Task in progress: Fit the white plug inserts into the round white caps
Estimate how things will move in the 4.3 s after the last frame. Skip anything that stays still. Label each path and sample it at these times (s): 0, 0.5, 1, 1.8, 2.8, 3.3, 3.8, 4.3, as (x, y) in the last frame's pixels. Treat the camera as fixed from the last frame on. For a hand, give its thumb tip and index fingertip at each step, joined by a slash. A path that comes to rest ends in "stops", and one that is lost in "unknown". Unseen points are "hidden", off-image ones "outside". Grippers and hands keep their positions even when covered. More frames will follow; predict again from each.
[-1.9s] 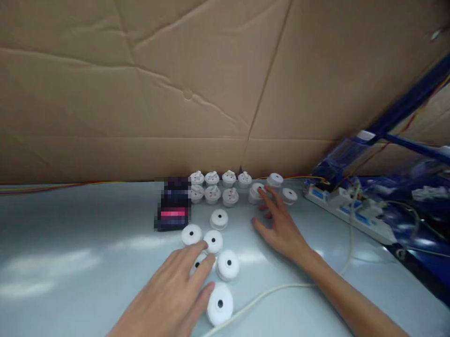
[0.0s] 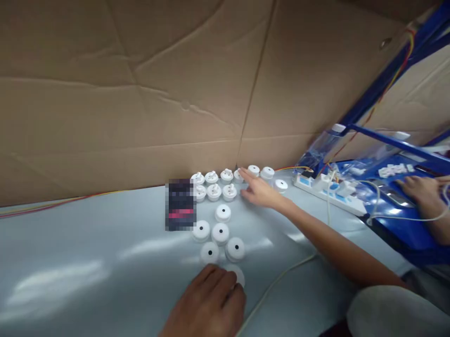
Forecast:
round white cap: (223, 213) (223, 213) (202, 216) (213, 232) (217, 234) (213, 235) (217, 232) (213, 228)
white plug insert: (240, 175) (244, 221) (219, 212) (231, 230) (235, 234) (233, 236) stops
left hand: (233, 288)/(236, 306) (229, 260)/(235, 241) (211, 219)/(206, 216) (224, 216)/(222, 237) (228, 220)/(217, 237) (217, 217)/(215, 257) (236, 242)/(231, 224) (229, 230)/(220, 236)
right hand: (244, 191)/(236, 172) (250, 216)/(251, 213) (229, 220)/(221, 215) (240, 238)/(229, 235) (238, 240)/(234, 232) (242, 243)/(232, 242) (234, 242)/(225, 230) (227, 254)/(231, 233)

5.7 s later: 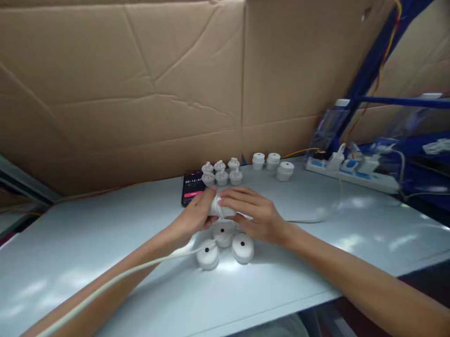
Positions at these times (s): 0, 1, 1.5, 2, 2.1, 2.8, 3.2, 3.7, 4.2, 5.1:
round white cap: (217, 206) (223, 193) (223, 198) (229, 195) (228, 194) (234, 186) (267, 169) stops
white plug insert: (228, 207) (229, 200) (225, 205) (235, 200) (234, 198) (238, 189) (267, 178) (268, 175) (266, 176) hidden
round white cap: (241, 221) (241, 221) (241, 221) (241, 221) (241, 221) (241, 221) (241, 221) (241, 221) (244, 204) (251, 177)
left hand: (222, 186)/(215, 203) (224, 192)/(211, 200) (228, 198)/(223, 203) (225, 197)/(225, 193) (228, 205)/(227, 192) (225, 211)/(228, 199) (217, 219)/(230, 220) (226, 218)/(229, 216) (226, 215)/(223, 212) (246, 194)/(246, 170)
right hand: (229, 212)/(216, 202) (224, 207)/(224, 189) (226, 195)/(225, 198) (233, 185)/(231, 188) (235, 182)/(232, 190) (234, 192)/(232, 179) (266, 175)/(262, 166) (262, 174)/(260, 163) (243, 210)/(235, 196) (249, 181)/(247, 167)

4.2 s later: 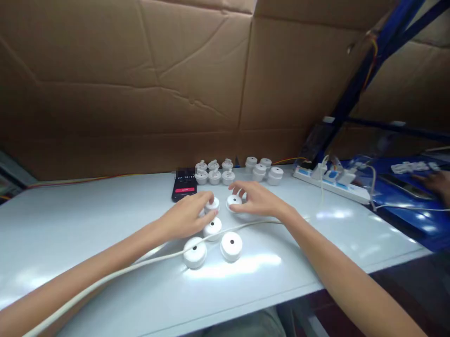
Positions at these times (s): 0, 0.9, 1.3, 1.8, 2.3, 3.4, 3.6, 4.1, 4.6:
round white cap: (234, 202) (247, 175) (222, 203) (220, 204) (223, 205) (211, 204) (212, 195) (197, 120) (189, 124)
white plug insert: (228, 177) (235, 179) (208, 203) (205, 203) (209, 206) (197, 198) (196, 191) (187, 118) (180, 129)
left hand: (217, 210)/(214, 208) (237, 192)/(239, 169) (215, 192)/(210, 204) (217, 204)/(212, 193) (219, 204)/(211, 195) (207, 207)/(203, 188) (204, 203)/(204, 182) (184, 113)/(185, 134) (183, 138)/(185, 130)
right hand: (233, 208)/(227, 194) (242, 178)/(241, 166) (221, 217)/(219, 197) (212, 210)/(218, 196) (219, 214)/(219, 195) (205, 210)/(205, 202) (210, 172)/(205, 189) (188, 134)/(193, 132) (192, 132)/(189, 131)

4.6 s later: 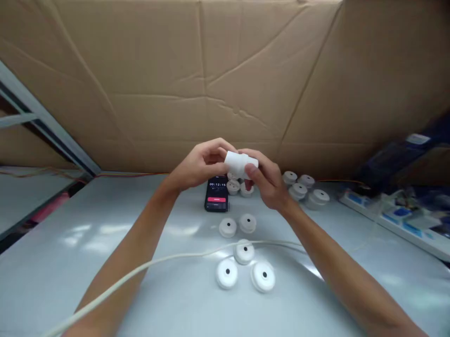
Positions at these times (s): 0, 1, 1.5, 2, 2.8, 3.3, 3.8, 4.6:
round white cap: (248, 167) (275, 179) (274, 174) stops
white plug insert: (233, 163) (270, 184) hidden hidden hidden hidden hidden hidden
round white cap: (247, 223) (247, 223) (247, 223) (247, 223) (252, 230) (267, 209) (252, 190) (252, 192)
left hand: (234, 170)/(235, 158) (242, 176)/(239, 179) (242, 195)/(242, 195) (244, 196)/(248, 192) (241, 199)/(254, 185) (251, 201)/(252, 201) (245, 193)/(250, 179) (242, 192)/(246, 187)
right hand: (245, 166)/(236, 155) (279, 185)/(273, 176) (267, 191)/(259, 183) (266, 205)/(255, 199) (257, 237)/(250, 228) (272, 208)/(258, 208) (255, 189)/(248, 184) (249, 196)/(243, 189)

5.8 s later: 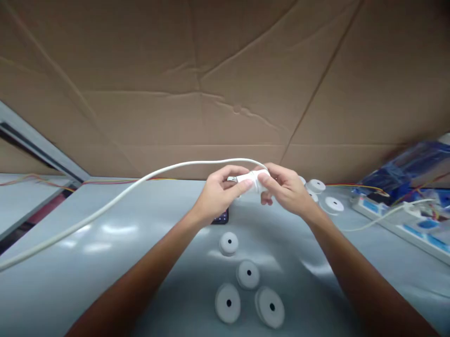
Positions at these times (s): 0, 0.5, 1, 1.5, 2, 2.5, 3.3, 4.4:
round white cap: (261, 181) (255, 184) (262, 174) (262, 176) (266, 175) (266, 172) (264, 177) (268, 172)
white plug insert: (246, 183) (238, 184) (244, 174) (243, 177) (246, 174) (246, 172) (237, 178) (245, 174)
left hand: (256, 181)/(250, 176) (246, 169)/(241, 181) (247, 169)/(243, 167) (246, 167)/(238, 177) (250, 172)/(240, 173) (252, 173)/(241, 172) (236, 162)/(235, 190) (252, 186)/(241, 171)
right hand: (256, 176)/(250, 178) (248, 198)/(248, 176) (252, 188)/(259, 164) (252, 194)/(257, 165) (260, 185)/(266, 164) (261, 189)/(268, 169) (261, 198)/(269, 188) (260, 194)/(271, 171)

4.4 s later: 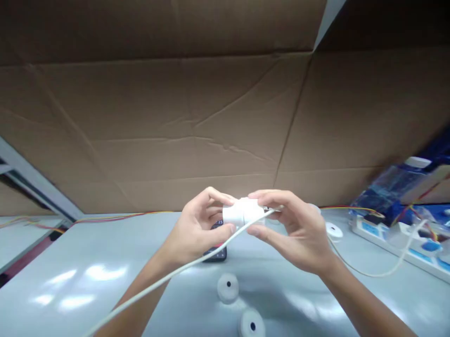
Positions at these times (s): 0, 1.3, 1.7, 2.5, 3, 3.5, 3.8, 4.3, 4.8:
round white cap: hidden hidden (266, 256) (281, 235) stops
white plug insert: (233, 214) (237, 217) (245, 243) (280, 240) hidden hidden hidden hidden hidden
white plug insert: hidden hidden (261, 210) (261, 210) (260, 211) (256, 245) (238, 239) (198, 207) (211, 217)
round white cap: (228, 287) (228, 287) (228, 287) (228, 287) (228, 287) (228, 287) (228, 287) (227, 301) (228, 271)
left hand: (241, 224)/(231, 208) (248, 221)/(240, 214) (244, 258)/(250, 241) (239, 227)/(238, 223) (234, 240)/(240, 225) (243, 242)/(247, 225) (252, 243)/(252, 229) (213, 192)/(206, 202) (229, 206)/(218, 207)
right hand: (250, 231)/(258, 209) (247, 215)/(244, 212) (268, 268)/(253, 237) (289, 237)/(277, 224) (265, 218)/(260, 207) (265, 237)/(262, 240) (247, 235)/(261, 231) (228, 312)/(217, 289) (237, 291)/(224, 270)

